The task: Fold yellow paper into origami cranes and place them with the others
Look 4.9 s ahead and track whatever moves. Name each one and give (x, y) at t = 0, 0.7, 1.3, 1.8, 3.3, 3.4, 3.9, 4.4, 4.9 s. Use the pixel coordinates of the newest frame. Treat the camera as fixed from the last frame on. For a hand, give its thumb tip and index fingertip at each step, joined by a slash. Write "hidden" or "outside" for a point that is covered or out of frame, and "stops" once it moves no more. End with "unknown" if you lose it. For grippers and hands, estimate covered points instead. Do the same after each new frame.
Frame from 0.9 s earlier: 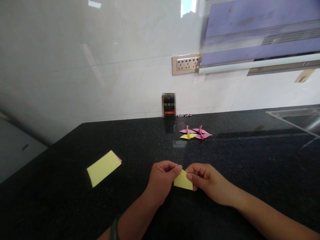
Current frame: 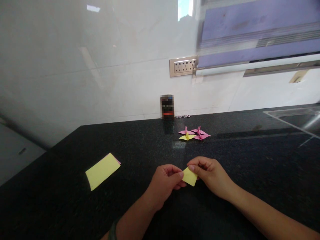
partly folded yellow origami paper: (190, 176) (180, 168) (182, 166) (183, 166) (183, 174) (183, 175) (184, 178) (187, 169) (188, 170)
left hand: (185, 172)/(186, 175) (177, 165)/(179, 168) (182, 170)/(183, 166) (187, 173)/(186, 169) (183, 169)/(187, 175) (183, 169)/(187, 176) (183, 171)/(186, 179) (183, 174)/(185, 173) (186, 175)/(185, 176)
right hand: (189, 167)/(188, 170) (194, 174)/(184, 173) (191, 169)/(186, 171) (189, 168)/(188, 173) (182, 175)/(183, 182) (181, 176)/(183, 183) (183, 182)/(184, 187) (186, 172)/(186, 175) (186, 174)/(186, 178)

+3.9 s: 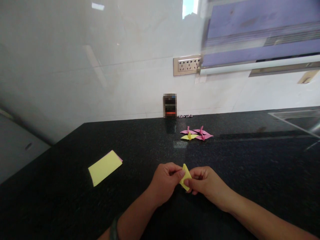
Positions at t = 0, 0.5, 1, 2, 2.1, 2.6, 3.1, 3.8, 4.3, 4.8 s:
partly folded yellow origami paper: (186, 178) (190, 168) (190, 170) (188, 177) (187, 179) (186, 189) (186, 189) (185, 172) (186, 179) (193, 180)
left hand: (186, 170)/(189, 178) (185, 174)/(187, 173) (188, 175)/(188, 175) (188, 177)/(187, 176) (189, 178)/(185, 177) (191, 179)/(186, 180) (188, 171)/(185, 179) (185, 169)/(182, 184) (188, 175)/(187, 183) (193, 178)/(192, 191)
right hand: (185, 181)/(186, 187) (189, 171)/(188, 175) (188, 173)/(188, 178) (186, 181)/(188, 187) (185, 183)/(187, 189) (187, 191)/(189, 197) (187, 193)/(188, 198) (187, 173)/(188, 183) (188, 174)/(189, 176) (188, 177)/(190, 181)

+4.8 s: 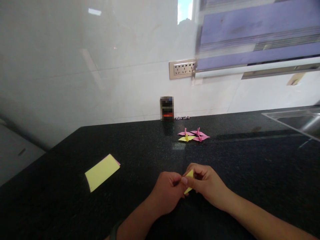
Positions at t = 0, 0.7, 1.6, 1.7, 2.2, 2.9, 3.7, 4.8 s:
partly folded yellow origami paper: (189, 181) (187, 177) (185, 172) (185, 173) (181, 176) (183, 174) (185, 183) (185, 179)
left hand: (189, 180)/(189, 193) (184, 176)/(183, 187) (186, 175)/(186, 177) (187, 176)/(186, 178) (180, 168)/(182, 173) (182, 171)/(185, 170) (184, 177)/(181, 176) (185, 175)/(186, 177)
right hand: (184, 179)/(187, 182) (188, 167)/(193, 177) (189, 165)/(189, 173) (190, 166)/(189, 173) (182, 186)/(189, 191) (185, 171)/(187, 173) (185, 175)/(187, 176) (186, 175)/(187, 180)

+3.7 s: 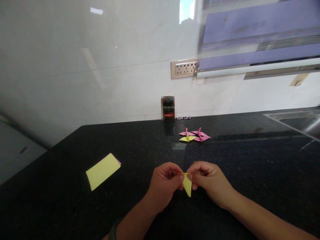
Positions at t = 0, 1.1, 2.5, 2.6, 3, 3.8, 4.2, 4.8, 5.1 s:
partly folded yellow origami paper: (187, 183) (187, 179) (184, 172) (184, 174) (182, 176) (181, 178) (185, 173) (185, 177) (185, 179)
left hand: (186, 177)/(183, 176) (187, 175)/(188, 177) (185, 171)/(185, 177) (184, 169)/(183, 176) (185, 172)/(182, 181) (182, 168)/(184, 169) (188, 179)/(190, 180) (185, 175)/(184, 174) (186, 175)/(184, 173)
right hand: (187, 175)/(189, 176) (188, 175)/(189, 180) (186, 173)/(191, 180) (186, 174)/(192, 182) (186, 178)/(192, 186) (186, 182)/(187, 183) (188, 174)/(190, 177) (186, 176)/(188, 178) (186, 177)/(188, 176)

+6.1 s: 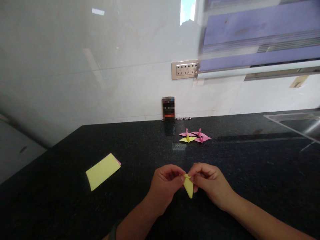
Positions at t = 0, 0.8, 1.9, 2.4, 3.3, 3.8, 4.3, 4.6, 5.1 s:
partly folded yellow origami paper: (189, 185) (186, 179) (187, 184) (187, 185) (186, 188) (187, 171) (187, 174) (183, 179) (182, 177)
left hand: (187, 177)/(187, 174) (186, 175)/(187, 178) (187, 175)/(186, 180) (188, 178)/(186, 183) (184, 174)/(182, 188) (187, 177)/(189, 177) (183, 171)/(183, 176) (179, 165)/(178, 171) (181, 166)/(183, 176)
right hand: (190, 177)/(190, 178) (188, 176)/(186, 179) (189, 176)/(189, 182) (189, 178)/(191, 185) (186, 179)/(190, 190) (190, 170)/(189, 179) (190, 173)/(186, 166) (186, 181)/(186, 177) (188, 178)/(185, 175)

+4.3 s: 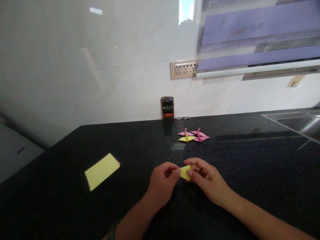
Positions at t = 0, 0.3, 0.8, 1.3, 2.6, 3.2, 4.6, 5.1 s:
left hand: (181, 169)/(182, 174) (177, 163)/(177, 170) (179, 164)/(181, 175) (188, 178)/(188, 170) (178, 166)/(183, 168) stops
right hand: (188, 171)/(185, 165) (185, 179)/(184, 175) (186, 176)/(184, 173) (189, 172)/(189, 176) (187, 172)/(189, 176) (190, 168)/(187, 172) (190, 167)/(189, 176) (191, 167)/(190, 168)

